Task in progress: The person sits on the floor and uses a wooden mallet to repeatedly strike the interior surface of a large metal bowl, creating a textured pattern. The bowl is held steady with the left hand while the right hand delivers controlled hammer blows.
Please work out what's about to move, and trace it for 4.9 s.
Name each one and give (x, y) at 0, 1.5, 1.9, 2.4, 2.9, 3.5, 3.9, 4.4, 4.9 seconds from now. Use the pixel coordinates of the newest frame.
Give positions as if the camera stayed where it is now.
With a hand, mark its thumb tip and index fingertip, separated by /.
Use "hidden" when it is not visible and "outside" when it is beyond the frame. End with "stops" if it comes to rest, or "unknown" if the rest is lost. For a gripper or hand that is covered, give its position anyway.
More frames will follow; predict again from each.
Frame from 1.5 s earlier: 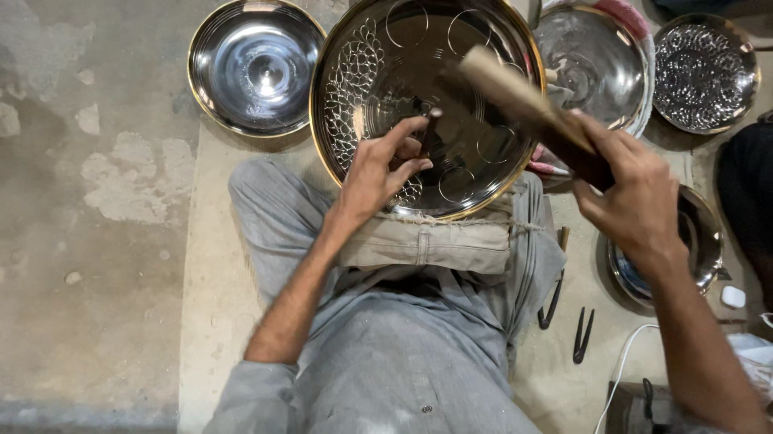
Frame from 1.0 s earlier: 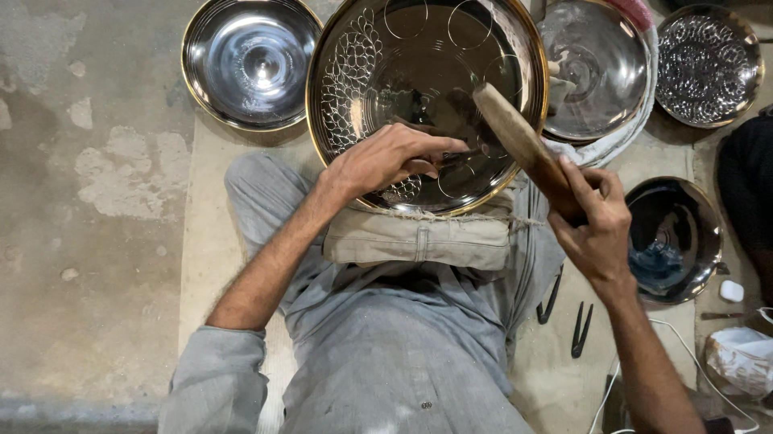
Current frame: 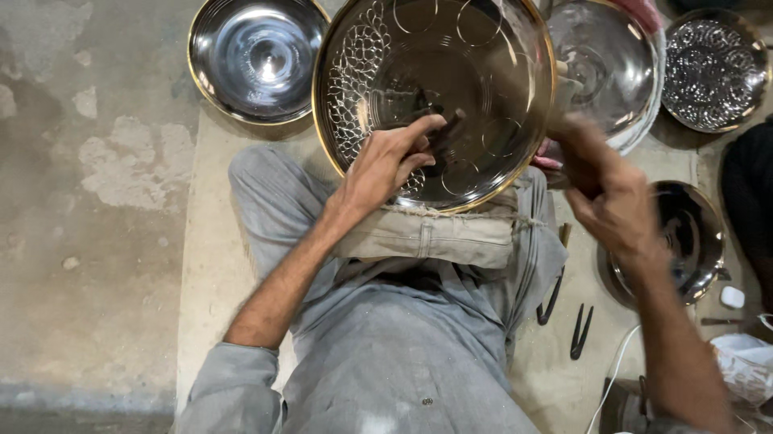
wooden mallet stick: (577, 154) (527, 91) (521, 90) (518, 89) (529, 89) (527, 82) (555, 106) (537, 218) (535, 259)
small dark metal punch: (444, 130) (393, 139) (393, 143) (396, 142) (407, 137) (417, 129) (425, 119) (463, 166) (466, 179)
left hand: (435, 156)/(446, 113) (418, 153)/(397, 131) (417, 152)/(392, 136) (418, 154)/(398, 130) (424, 155)/(403, 119) (430, 155)/(414, 118) (430, 152)/(426, 100) (438, 179)/(477, 159) (439, 175)/(476, 166)
right hand: (566, 175)/(566, 124) (541, 94)/(505, 68) (538, 82)/(498, 63) (527, 85)/(493, 55) (555, 81)/(519, 64) (568, 99)/(539, 48) (545, 168)/(581, 125) (502, 262)/(531, 243) (490, 273)/(520, 262)

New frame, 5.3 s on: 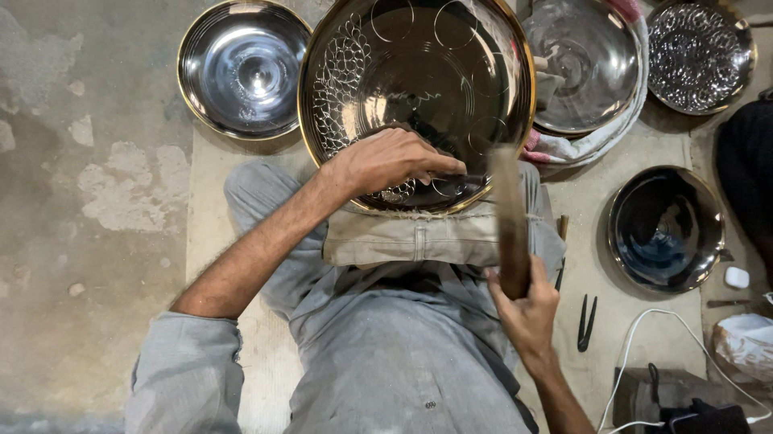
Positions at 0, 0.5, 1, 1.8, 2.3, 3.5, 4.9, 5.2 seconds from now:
wooden mallet stick: (511, 229) (532, 253) (550, 236) (524, 201) (509, 210) (564, 206) (546, 117) (539, 107)
small dark metal punch: (461, 178) (460, 168) (456, 155) (445, 145) (453, 165) (397, 124) (424, 143) (429, 145)
left hand: (436, 177)/(468, 163) (433, 176)/(467, 155) (425, 171)/(456, 143) (430, 171)/(454, 125) (429, 177)/(463, 152) (397, 158)/(397, 114) (429, 175)/(423, 128) (431, 177)/(427, 129)
right hand: (488, 271)/(514, 257) (496, 266)/(521, 253) (500, 261)/(524, 243) (505, 256)/(538, 218) (498, 265)/(530, 235) (517, 258)/(538, 228) (564, 183)/(583, 125) (565, 155)/(572, 95)

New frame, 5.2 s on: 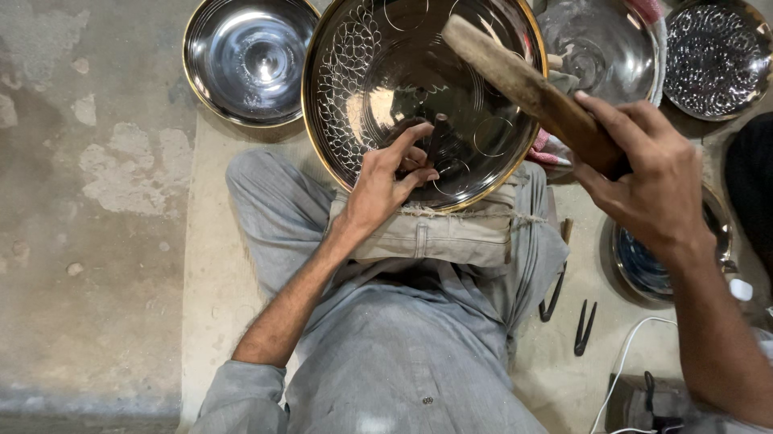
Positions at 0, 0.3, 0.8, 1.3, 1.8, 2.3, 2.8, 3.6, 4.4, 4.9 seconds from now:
wooden mallet stick: (550, 106) (545, 110) (544, 124) (541, 131) (554, 118) (552, 123) (542, 105) (517, 55) (527, 56) (537, 73)
small dark metal punch: (435, 140) (437, 141) (441, 142) (446, 149) (454, 150) (452, 150) (430, 145) (396, 161) (410, 147) (410, 144)
left hand: (435, 173)/(434, 123) (435, 176)/(436, 127) (434, 177)/(435, 129) (439, 180)/(446, 132) (438, 184)/(448, 137) (439, 183)/(447, 137) (432, 180)/(427, 136) (424, 177)/(397, 140) (425, 173)/(405, 135) (423, 170)/(408, 131)
right hand: (574, 157)/(585, 95) (580, 160)/(582, 93) (579, 164)/(573, 99) (576, 182)/(573, 118) (573, 180)/(582, 117) (586, 183)/(580, 116) (571, 149)/(558, 85) (554, 105)/(516, 55) (569, 89)/(538, 29) (558, 92)/(521, 41)

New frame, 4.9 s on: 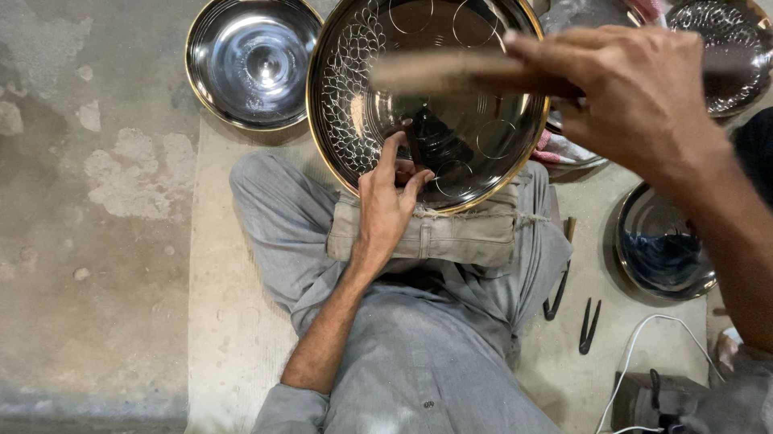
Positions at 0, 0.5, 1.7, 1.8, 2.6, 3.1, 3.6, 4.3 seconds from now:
wooden mallet stick: (537, 72) (535, 77) (555, 107) (533, 78) (545, 129) (583, 172) (599, 218) (602, 287)
small dark metal punch: (412, 145) (413, 144) (429, 145) (432, 144) (449, 153) (468, 170) (475, 189) (421, 136)
left hand: (425, 170)/(409, 132) (426, 171)/(407, 131) (437, 177)/(424, 134) (436, 176)/(426, 134) (442, 184)/(449, 138) (450, 197)/(471, 153) (447, 201)/(486, 172) (418, 174)/(421, 124)
right hand: (559, 92)/(521, 42) (547, 92)/(515, 50) (572, 126)/(538, 82) (573, 138)/(546, 77) (578, 181)/(573, 115) (568, 221)/(591, 169) (557, 248)/(583, 209) (524, 255)/(547, 249)

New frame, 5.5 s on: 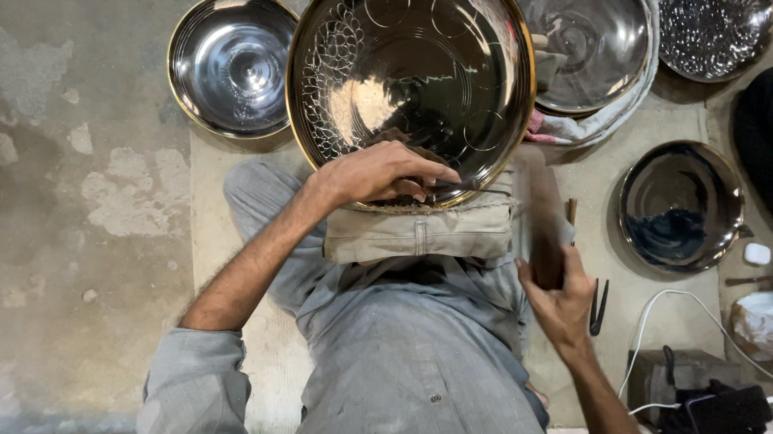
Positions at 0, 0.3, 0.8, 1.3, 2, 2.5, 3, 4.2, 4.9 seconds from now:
wooden mallet stick: (542, 223) (579, 226) (539, 198) (507, 101) (489, 60) (522, 113) (528, 202) (570, 207) (580, 175)
small dark metal punch: (457, 188) (450, 177) (423, 141) (388, 144) (398, 139) (430, 146) (452, 173) (459, 169) (450, 157)
left hand: (425, 197)/(461, 175) (423, 191)/(457, 164) (419, 176)/(422, 133) (410, 169)/(382, 130) (412, 171)/(392, 128) (422, 181)/(428, 135) (425, 194)/(457, 155) (433, 186)/(465, 155) (430, 183)/(453, 140)
right hand: (523, 264)/(545, 243) (520, 269)/(541, 250) (530, 246)/(552, 207) (536, 140)/(533, 83) (525, 111)/(500, 64) (550, 180)/(540, 124) (546, 240)/(562, 190) (552, 241)/(582, 196) (562, 217)/(581, 166)

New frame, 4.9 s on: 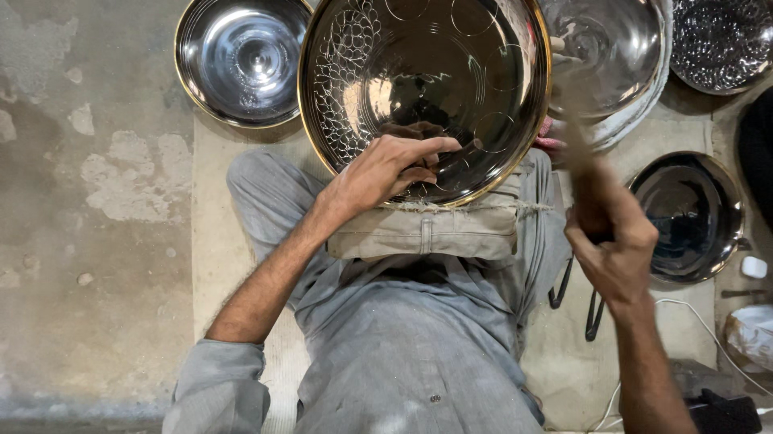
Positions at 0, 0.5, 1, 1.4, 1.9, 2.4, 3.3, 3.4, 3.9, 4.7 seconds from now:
wooden mallet stick: (586, 181) (564, 172) (552, 171) (530, 112) (492, 68) (516, 70) (570, 168) (572, 200) (532, 207) (544, 202)
small dark metal punch: (457, 157) (448, 147) (413, 136) (395, 142) (399, 143) (416, 136) (463, 159) (465, 164) (466, 178) (443, 149)
left hand: (435, 181)/(460, 140) (435, 179)/(453, 133) (420, 161)/(411, 118) (417, 164)/(391, 130) (420, 168)/(391, 128) (424, 166)/(411, 128) (438, 188)/(460, 147) (438, 189)/(465, 149) (435, 192)/(470, 167) (428, 179)/(446, 139)
right hand: (565, 222)/(587, 172) (565, 218)/(575, 163) (572, 213)/(581, 162) (579, 144)/(568, 97) (522, 93)/(497, 45) (553, 117)/(534, 58) (566, 207)/(596, 158) (559, 226)/(575, 176) (549, 248)/(572, 201) (548, 248)/(568, 196)

